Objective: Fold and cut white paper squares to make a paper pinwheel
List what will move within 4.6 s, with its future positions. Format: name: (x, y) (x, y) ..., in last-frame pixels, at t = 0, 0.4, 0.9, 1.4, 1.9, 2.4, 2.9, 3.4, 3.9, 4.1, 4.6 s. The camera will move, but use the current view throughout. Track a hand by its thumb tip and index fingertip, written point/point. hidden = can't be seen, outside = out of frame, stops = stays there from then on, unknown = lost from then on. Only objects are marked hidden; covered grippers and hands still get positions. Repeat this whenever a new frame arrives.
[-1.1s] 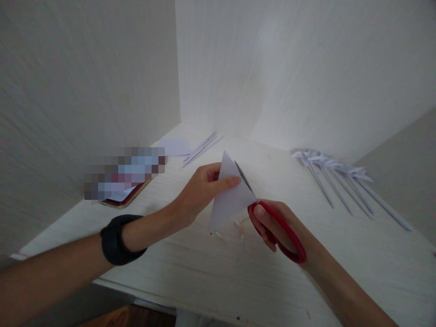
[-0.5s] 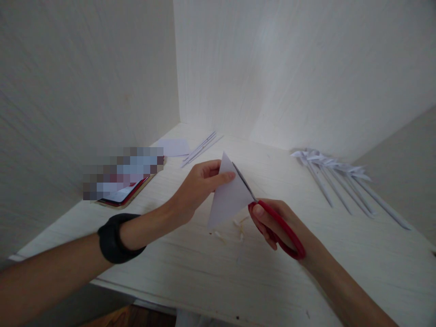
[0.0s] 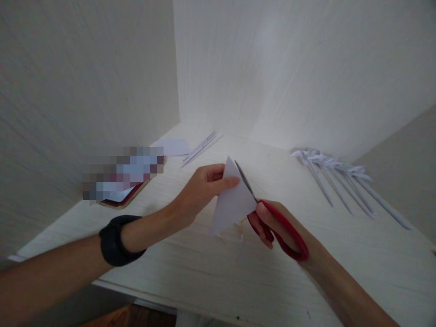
white folded paper square: (232, 199) (233, 199) (231, 200) (230, 202) (234, 206) (233, 207) (233, 207) (234, 208) (235, 209) (234, 209) (233, 213)
left hand: (244, 178)/(245, 177) (245, 178)/(245, 178) (243, 178)/(244, 177) (240, 174)/(238, 180) (242, 179)/(237, 185) (242, 178)/(238, 185) (241, 180)/(237, 186) (238, 175)/(232, 183) (239, 177)/(233, 185) stops
right hand: (254, 204)/(261, 231) (256, 203)/(263, 233) (248, 205)/(260, 231) (249, 207)/(261, 234) (249, 203)/(261, 232) (251, 202)/(260, 233) (249, 203)/(259, 234) (249, 203)/(259, 232) (250, 202)/(261, 234) (249, 203)/(260, 235) (244, 206)/(257, 233)

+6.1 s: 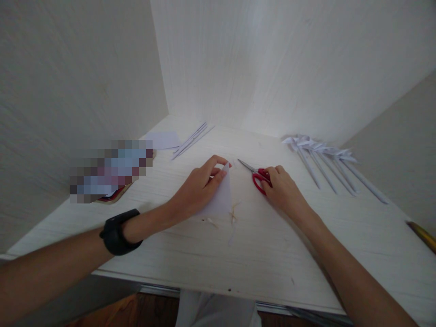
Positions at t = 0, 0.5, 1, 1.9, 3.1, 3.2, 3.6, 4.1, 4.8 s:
white folded paper square: (219, 195) (223, 200) (238, 176) (231, 173) (236, 187) (236, 187) (228, 190) (231, 180) (233, 184)
red-handled scissors: (257, 174) (266, 174) stops
left hand: (228, 171)/(231, 169) (231, 171)/(229, 170) (236, 187)/(227, 165) (230, 173)/(230, 172) (240, 183)/(240, 180) (239, 184)/(240, 181) (232, 180)/(239, 183) (230, 179)/(234, 167) (234, 197)/(232, 169)
right hand: (265, 180)/(262, 175) (242, 186)/(239, 194) (245, 177)/(252, 187) (242, 185)/(248, 193) (243, 184)/(246, 189) (243, 185)/(244, 188) (250, 189)/(235, 184) (254, 183)/(236, 174) (236, 191)/(235, 174)

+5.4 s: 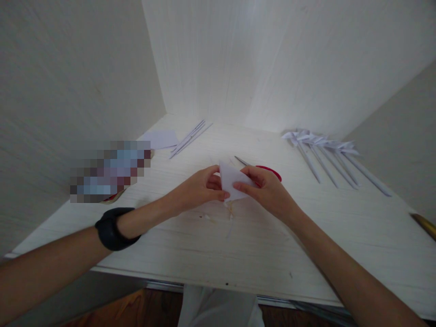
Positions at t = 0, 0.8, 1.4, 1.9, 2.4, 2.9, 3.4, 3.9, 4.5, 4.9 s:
white folded paper square: (232, 182) (232, 182) (232, 182) (232, 182) (232, 184) (233, 184) (234, 176) (235, 174) (236, 168) (235, 169)
left hand: (231, 198)/(232, 179) (231, 200)/(229, 177) (230, 198)/(228, 177) (230, 201)/(228, 177) (228, 204)/(228, 178) (226, 201)/(226, 176) (214, 179)/(212, 146) (184, 154)/(169, 124) (220, 176)/(221, 182) (222, 180)/(222, 184)
right hand: (233, 185)/(236, 184) (234, 184)/(239, 189) (233, 185)/(240, 191) (233, 185)/(239, 190) (236, 181)/(239, 185) (239, 177)/(243, 182) (244, 174)/(247, 177) (245, 172)/(248, 176) (248, 167)/(252, 172) (247, 168)/(252, 173)

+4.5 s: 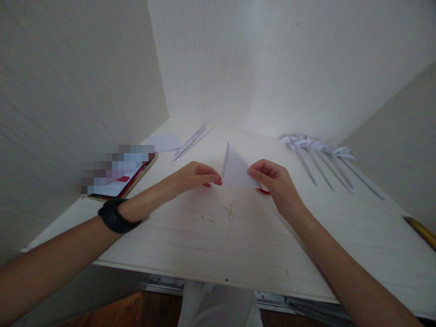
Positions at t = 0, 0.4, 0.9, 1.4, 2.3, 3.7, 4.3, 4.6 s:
white folded paper square: (236, 171) (235, 172) (234, 174) (232, 170) (228, 165) (237, 187) (239, 189) (240, 190)
left hand: (221, 178)/(221, 184) (223, 182)/(223, 186) (225, 186)/(219, 189) (224, 184)/(220, 186) (221, 179)/(217, 181) (224, 197)/(219, 199) stops
right hand: (248, 170)/(251, 174) (246, 171)/(251, 175) (244, 172)/(248, 176) (241, 173)/(244, 177) (245, 171)/(246, 177) (238, 181)/(244, 185) (239, 178)/(245, 184) (240, 178)/(247, 184)

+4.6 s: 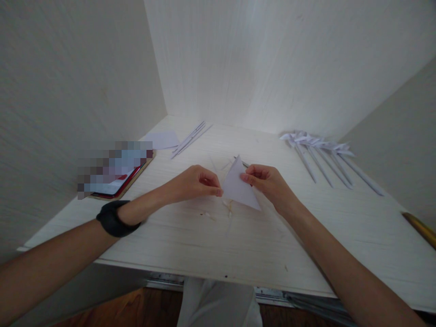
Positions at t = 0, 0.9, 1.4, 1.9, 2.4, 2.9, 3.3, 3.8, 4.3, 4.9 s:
white folded paper square: (238, 187) (239, 182) (240, 185) (242, 183) (241, 184) (241, 187) (241, 189) (241, 188) (240, 188) (239, 197)
left hand: (224, 194)/(219, 196) (225, 186)/(220, 187) (224, 188)/(220, 190) (225, 192)/(221, 190) (225, 189)/(221, 190) (224, 192)/(217, 193) (224, 194)/(216, 194) (224, 191)/(220, 191) (224, 191)/(220, 190) (224, 199)/(218, 198)
right hand: (239, 175)/(246, 181) (239, 171)/(246, 178) (240, 171)/(242, 176) (243, 169)/(249, 175) (243, 170)/(249, 176) (243, 169)/(249, 175) (243, 169)/(252, 177) (244, 168)/(255, 177) (243, 169)/(255, 178) (244, 168)/(249, 175)

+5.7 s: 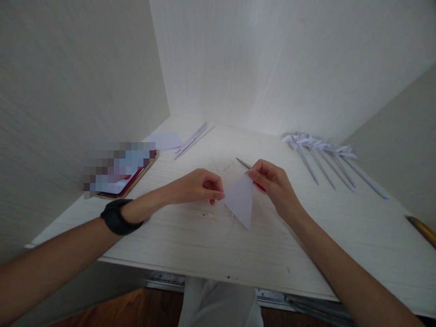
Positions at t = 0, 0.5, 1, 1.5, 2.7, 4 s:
white folded paper square: (240, 198) (240, 187) (240, 185) (238, 178) (238, 171) (235, 166)
left hand: (225, 199)/(219, 199) (225, 189)/(219, 191) (225, 186)/(219, 188) (224, 182)/(218, 184) (222, 177)/(216, 179) (221, 172)/(215, 175)
right hand: (247, 170)/(254, 179) (244, 171)/(254, 180) (245, 171)/(254, 179) (242, 172)/(248, 179) (240, 177)/(250, 184) (243, 174)/(246, 183)

